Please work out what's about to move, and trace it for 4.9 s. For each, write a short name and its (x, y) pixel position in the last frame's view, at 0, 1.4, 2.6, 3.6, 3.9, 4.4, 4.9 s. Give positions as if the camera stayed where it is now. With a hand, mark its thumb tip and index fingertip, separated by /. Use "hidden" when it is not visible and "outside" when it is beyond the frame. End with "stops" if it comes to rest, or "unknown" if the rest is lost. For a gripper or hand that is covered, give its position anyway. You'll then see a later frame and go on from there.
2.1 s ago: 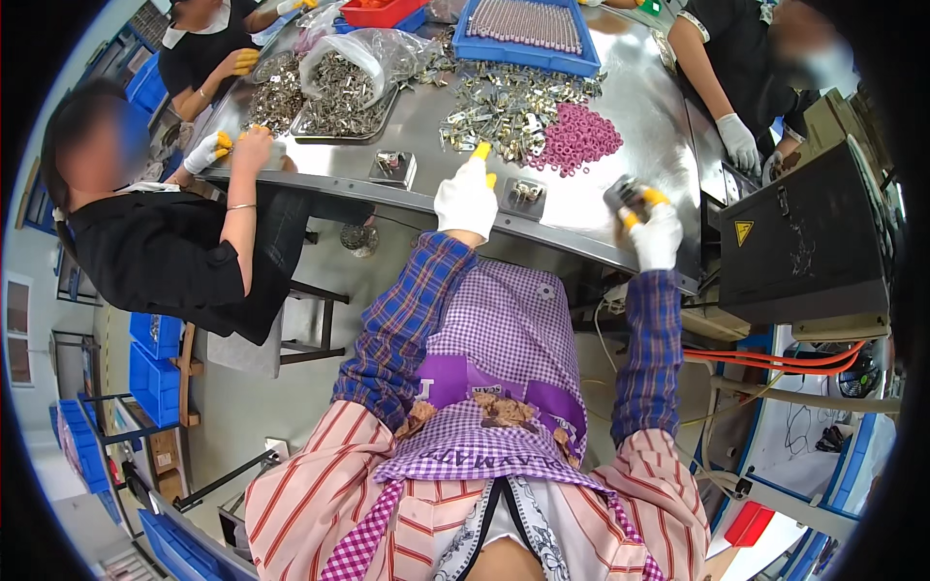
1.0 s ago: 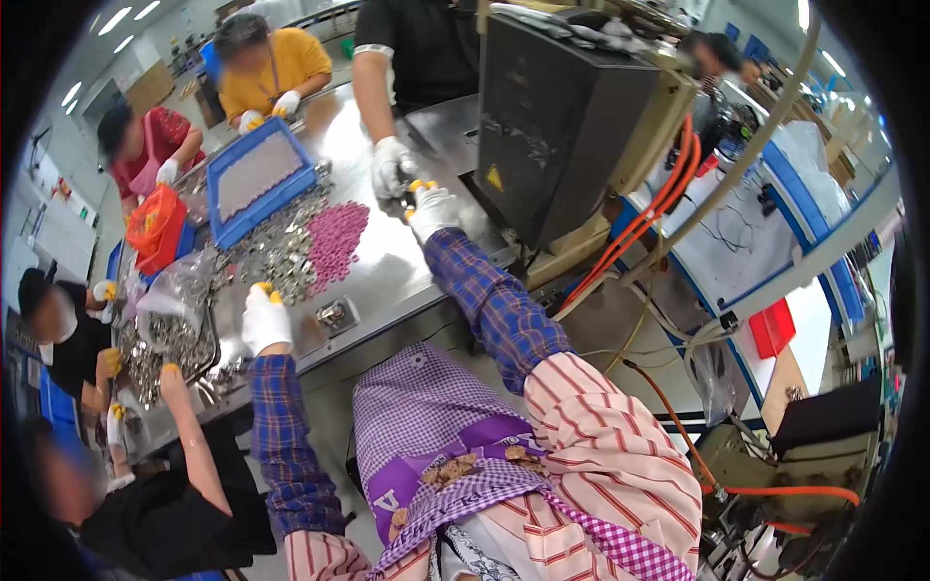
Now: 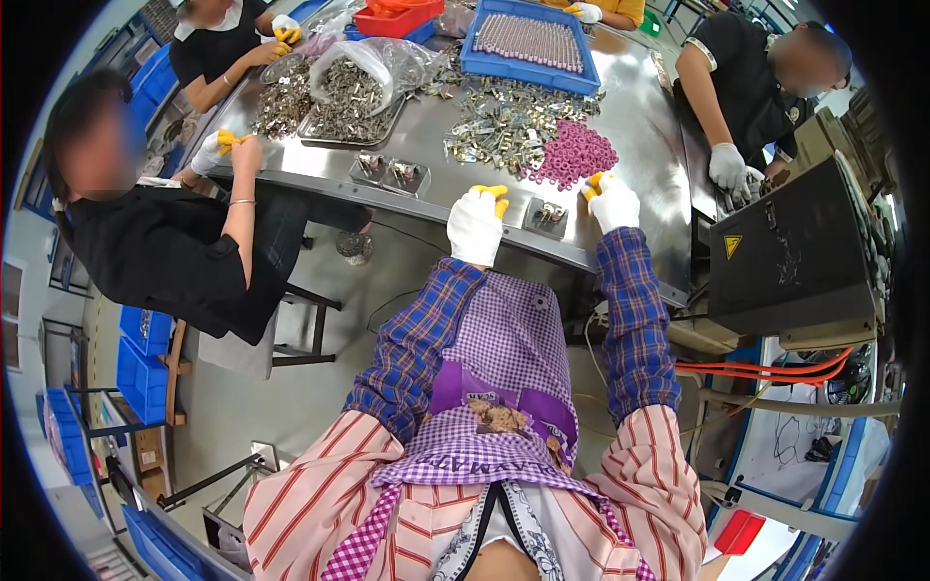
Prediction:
small metal assembly jig: (546, 218) (548, 223) (556, 228) (553, 224) (612, 217) (655, 186) (654, 187)
small metal assembly jig: (408, 177) (408, 177) (408, 177) (408, 177) (408, 177) (507, 203) (569, 224)
small metal assembly jig: (369, 168) (369, 168) (369, 168) (369, 168) (369, 168) (469, 190) (529, 211)
small metal assembly jig: hidden hidden (379, 170) (379, 170) (396, 175) (427, 183) (486, 199)
left hand: (501, 204)/(497, 190) (520, 235)/(523, 214) (541, 203)/(540, 192) (531, 197)/(532, 183) (391, 140)/(376, 129) (408, 152)/(396, 156) (442, 142)/(437, 137)
right hand: (586, 193)/(591, 186) (559, 224)/(560, 210) (559, 235)/(563, 209) (557, 235)/(563, 204) (613, 230)/(628, 211) (651, 195)/(668, 190) (649, 197)/(667, 195)

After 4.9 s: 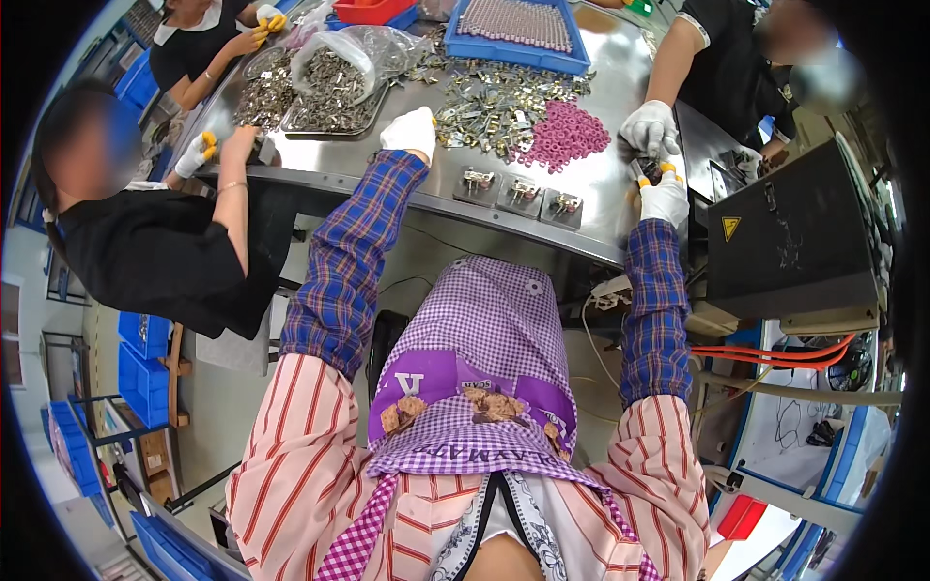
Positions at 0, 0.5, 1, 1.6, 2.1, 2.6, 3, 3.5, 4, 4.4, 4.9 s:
small metal assembly jig: (562, 208) (562, 208) (562, 208) (560, 207) (568, 209) (572, 212) (602, 198) (653, 169) (655, 172) hidden hidden
small metal assembly jig: (520, 195) (520, 195) (520, 195) (520, 195) (520, 195) (520, 195) (520, 195) (520, 195) (520, 195) (561, 208) (573, 212)
small metal assembly jig: (478, 184) (478, 184) (478, 184) (478, 184) (478, 184) (478, 184) (478, 184) (478, 184) (478, 184) (522, 193) (530, 199)
small flat metal tab: hidden hidden (506, 237) (521, 205) hidden hidden hidden hidden hidden hidden hidden
left hand: (431, 127)/(426, 122) (448, 134)/(447, 123) (496, 244)/(500, 225) (516, 211)/(516, 190) (557, 185)/(550, 176) (557, 194)/(551, 177) (526, 160)/(520, 144) (473, 140)/(466, 135) (453, 162)/(448, 156) (479, 176)/(475, 165) (482, 184)/(478, 171)
right hand: (645, 179)/(663, 177) (644, 175)/(663, 174) (616, 158)/(627, 149) (582, 208)/(583, 196) (571, 215)/(574, 201) (568, 219)/(574, 196) (606, 213)/(617, 193) (650, 177)/(667, 177) (650, 176)/(668, 170) (639, 169)/(659, 166) (571, 151)/(576, 145)

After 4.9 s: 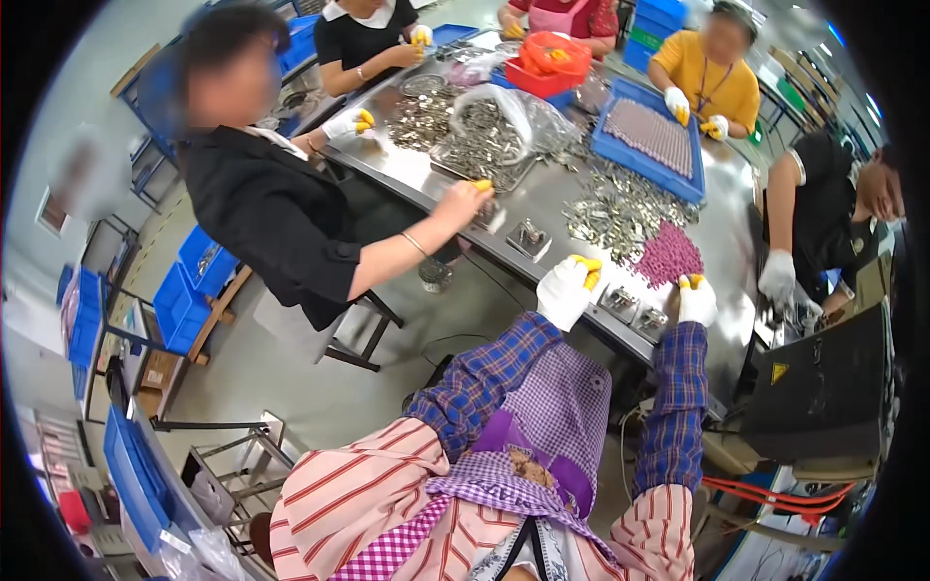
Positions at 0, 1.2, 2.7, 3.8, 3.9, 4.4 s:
small metal assembly jig: (651, 322) (647, 319) (709, 307) (725, 304) (731, 300) hidden
left hand: (587, 275)/(587, 263) (608, 305)/(605, 278) (604, 257)/(602, 240) (598, 269)/(596, 260) (610, 278)/(607, 272) (596, 286)/(595, 271)
right hand: (666, 268)/(670, 263) (655, 324)/(659, 314) (701, 318)/(716, 311) (715, 307)/(735, 308) (719, 301)/(740, 303) (671, 297)/(677, 293)

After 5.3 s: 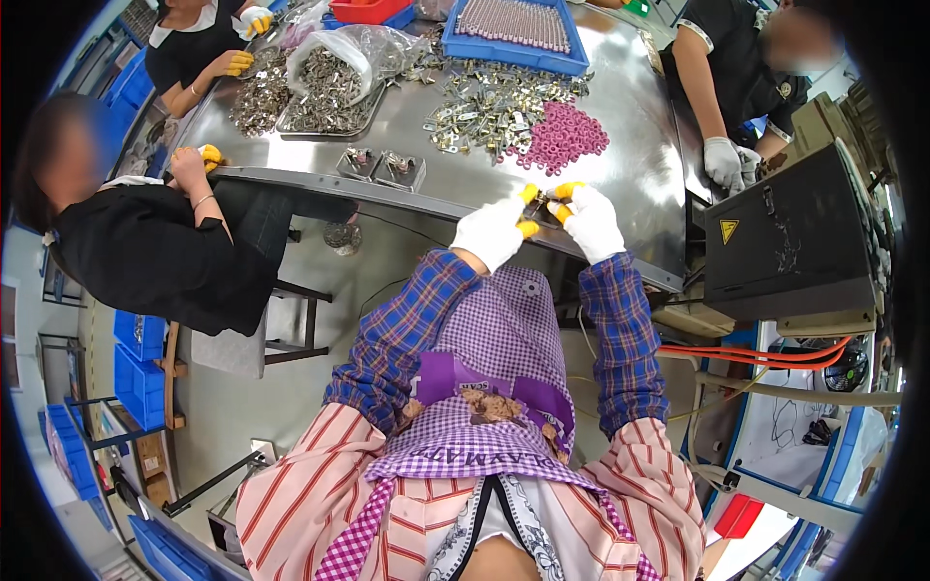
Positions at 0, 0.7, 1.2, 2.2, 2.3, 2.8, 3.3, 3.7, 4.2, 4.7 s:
small metal assembly jig: (543, 211) (556, 216) (644, 177) hidden hidden hidden hidden hidden hidden hidden
small metal assembly jig: (400, 170) (400, 170) (400, 170) (400, 170) (400, 170) (537, 201) (522, 195) (522, 192) (578, 207) (657, 174)
small metal assembly jig: (357, 163) (357, 163) (359, 163) (514, 194) stops
left hand: (530, 223)/(526, 191) (543, 192)/(536, 179) (344, 132)/(323, 137) (442, 149)/(432, 144) (442, 147)/(432, 142) (448, 154)/(445, 138) (502, 180)/(501, 156) (515, 186)/(514, 180) (488, 167)/(477, 153) (475, 161)/(467, 144)
right hand: (557, 209)/(558, 195) (549, 221)/(554, 197) (636, 186)/(654, 179) (588, 172)/(599, 166) (564, 175)/(572, 171) (554, 202)/(558, 192) (532, 201)/(537, 192) (533, 203)/(541, 187) (576, 223)/(582, 198) (643, 179)/(659, 177)

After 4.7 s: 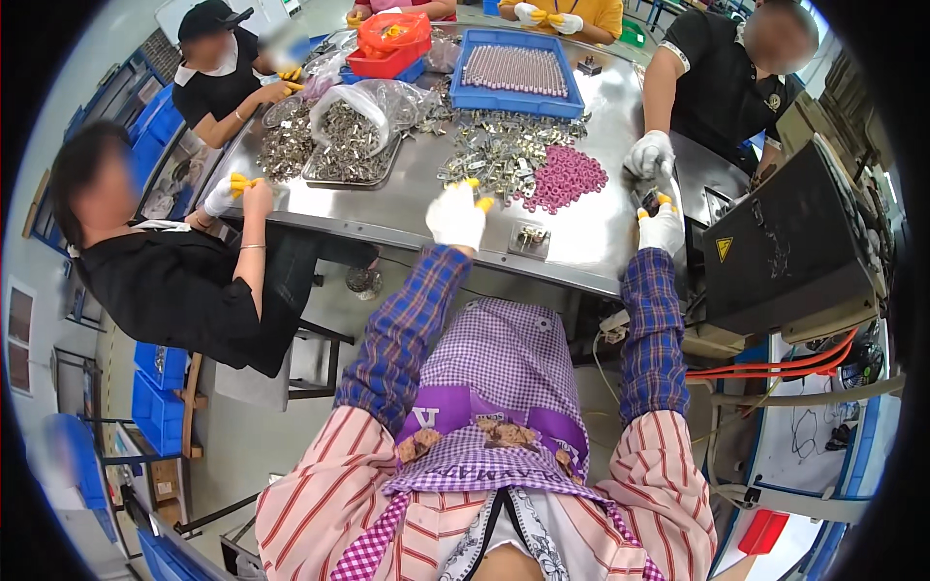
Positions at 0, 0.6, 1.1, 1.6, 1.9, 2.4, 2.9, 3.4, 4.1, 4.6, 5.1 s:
small metal assembly jig: (530, 240) (530, 240) (530, 240) (531, 240) (544, 242) (589, 225) (637, 197) (644, 197) hidden hidden hidden
left hand: (484, 207)/(476, 192) (504, 225)/(497, 220) (486, 226)/(480, 215) (506, 224)/(502, 217) (540, 232)/(534, 225) (435, 189)/(413, 179) (456, 195)/(447, 193) (511, 226)/(505, 219) (499, 232)/(494, 224) (498, 234)/(493, 225) (547, 230)/(541, 225)
right hand: (642, 210)/(657, 207) (639, 201)/(655, 196) (570, 197)/(574, 197) (554, 245)/(557, 228) (552, 248)/(558, 224) (599, 245)/(612, 221) (640, 206)/(655, 199) (639, 203)/(656, 201) (595, 202)/(605, 196) (571, 241)/(573, 231) (563, 245)/(564, 229)

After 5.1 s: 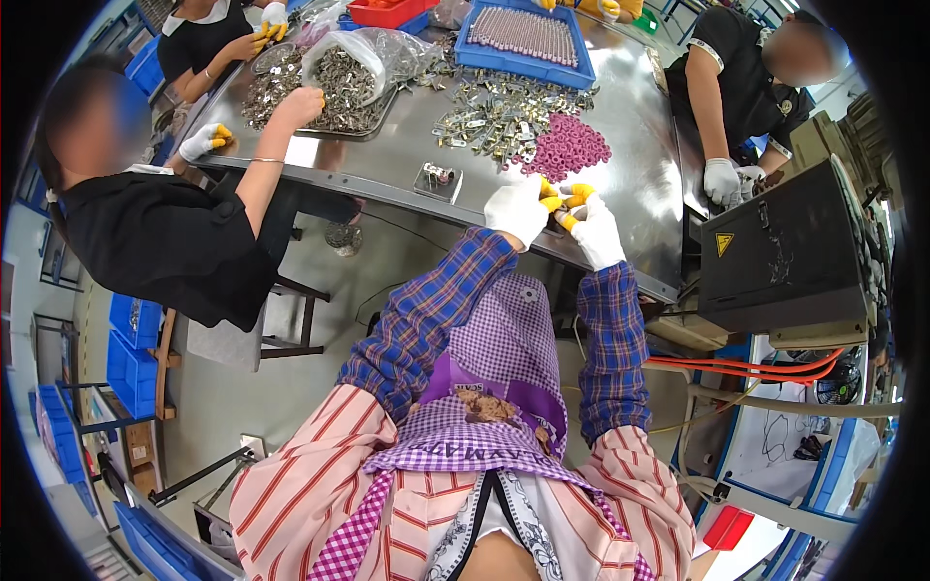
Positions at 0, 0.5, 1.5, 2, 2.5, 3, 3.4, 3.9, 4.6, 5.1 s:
small metal assembly jig: (562, 216) (553, 225) (649, 190) (656, 187) (662, 182) hidden hidden hidden hidden hidden
small metal assembly jig: (437, 182) (437, 182) (437, 182) (437, 182) (437, 182) (437, 182) (437, 182) (437, 182) (557, 221) (558, 218)
left hand: (547, 201)/(540, 195) (542, 189)/(534, 168) (470, 161)/(463, 147) (471, 167)/(466, 154) (489, 193)/(485, 182) (497, 193)/(488, 188) (496, 193)/(485, 187) (495, 194)/(486, 183) (538, 233)/(536, 205) (551, 207)/(547, 194)
right hand: (561, 218)/(564, 201) (569, 237)/(580, 209) (646, 197)/(663, 191) (643, 196)/(661, 193) (650, 189)/(669, 185) (517, 165)/(524, 160) (523, 160)/(532, 159) (588, 219)/(595, 210) (567, 222)/(570, 211) (560, 223)/(566, 208)

